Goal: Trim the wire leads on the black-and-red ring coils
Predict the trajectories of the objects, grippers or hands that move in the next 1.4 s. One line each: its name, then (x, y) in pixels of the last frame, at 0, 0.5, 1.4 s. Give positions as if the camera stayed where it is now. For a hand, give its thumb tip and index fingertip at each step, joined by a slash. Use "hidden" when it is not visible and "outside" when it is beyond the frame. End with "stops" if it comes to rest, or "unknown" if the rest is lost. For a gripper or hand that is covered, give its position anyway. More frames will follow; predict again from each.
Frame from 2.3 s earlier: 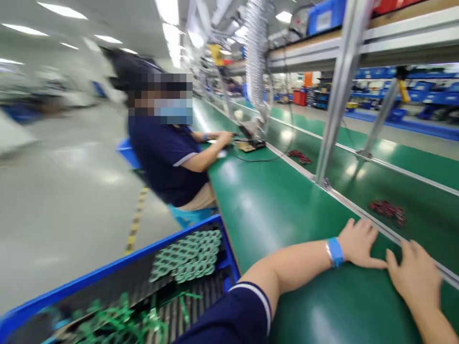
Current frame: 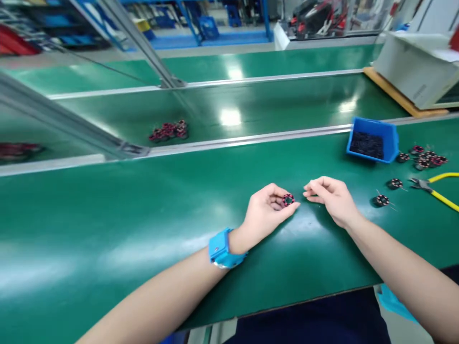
right hand: (303, 185)/(303, 191) (296, 192)/(300, 189) (299, 197)/(303, 192)

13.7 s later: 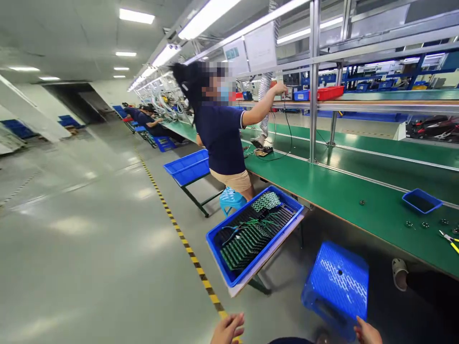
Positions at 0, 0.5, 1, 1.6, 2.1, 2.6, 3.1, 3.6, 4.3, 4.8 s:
green-handled cutters: hidden hidden hidden hidden (301, 165) (301, 165) (309, 165) (305, 164) (298, 156) (298, 156)
blue-and-orange-handled cutters: hidden hidden hidden hidden (299, 162) (299, 162) (299, 162) (293, 162) (328, 163) (364, 180)
left hand: (245, 307)/(242, 318) (293, 238)/(288, 245) (321, 179)/(319, 184) (314, 192)/(309, 198) (302, 187)/(300, 188) (303, 170)/(302, 172) (306, 167)/(305, 169) (293, 160)/(293, 161) (322, 162)/(324, 163) (347, 167)/(347, 169)

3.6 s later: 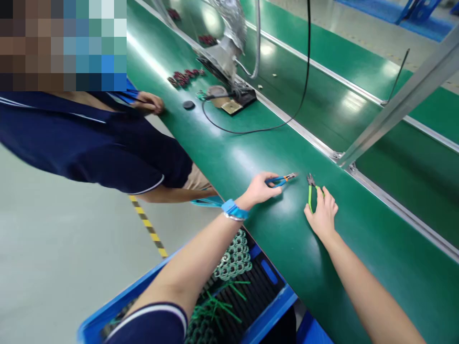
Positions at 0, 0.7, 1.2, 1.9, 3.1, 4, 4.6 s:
black-and-red ring coil: outside outside outside outside (454, 335) (447, 330) (447, 329)
green-handled cutters: (313, 190) (301, 162) stops
blue-and-orange-handled cutters: (283, 180) (395, 266) outside outside outside (447, 306) (443, 291)
left hand: (283, 189)/(283, 180) (391, 300)/(392, 288) (430, 261)/(420, 252) (432, 272)/(419, 259) (446, 334)/(439, 316) (445, 290)/(439, 287) (432, 321)/(429, 310)
right hand: (308, 204)/(316, 188) (398, 281)/(379, 262) outside outside outside (428, 317)/outside (438, 313)/(442, 295)

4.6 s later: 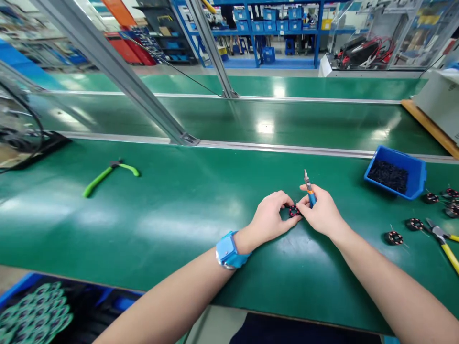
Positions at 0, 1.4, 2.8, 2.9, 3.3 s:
black-and-red ring coil: (294, 211) (289, 215) (284, 217) (278, 207) (289, 191)
blue-and-orange-handled cutters: (310, 189) (317, 193) (336, 224) (329, 228) (351, 276)
left hand: (300, 218)/(293, 211) (301, 230)/(293, 217) (290, 229)/(293, 219) (280, 216)/(282, 205) (353, 232)/(376, 213)
right hand: (300, 207)/(298, 191) (295, 209)/(303, 196) (321, 238)/(317, 232) (317, 246)/(321, 246) (343, 328)/(332, 288)

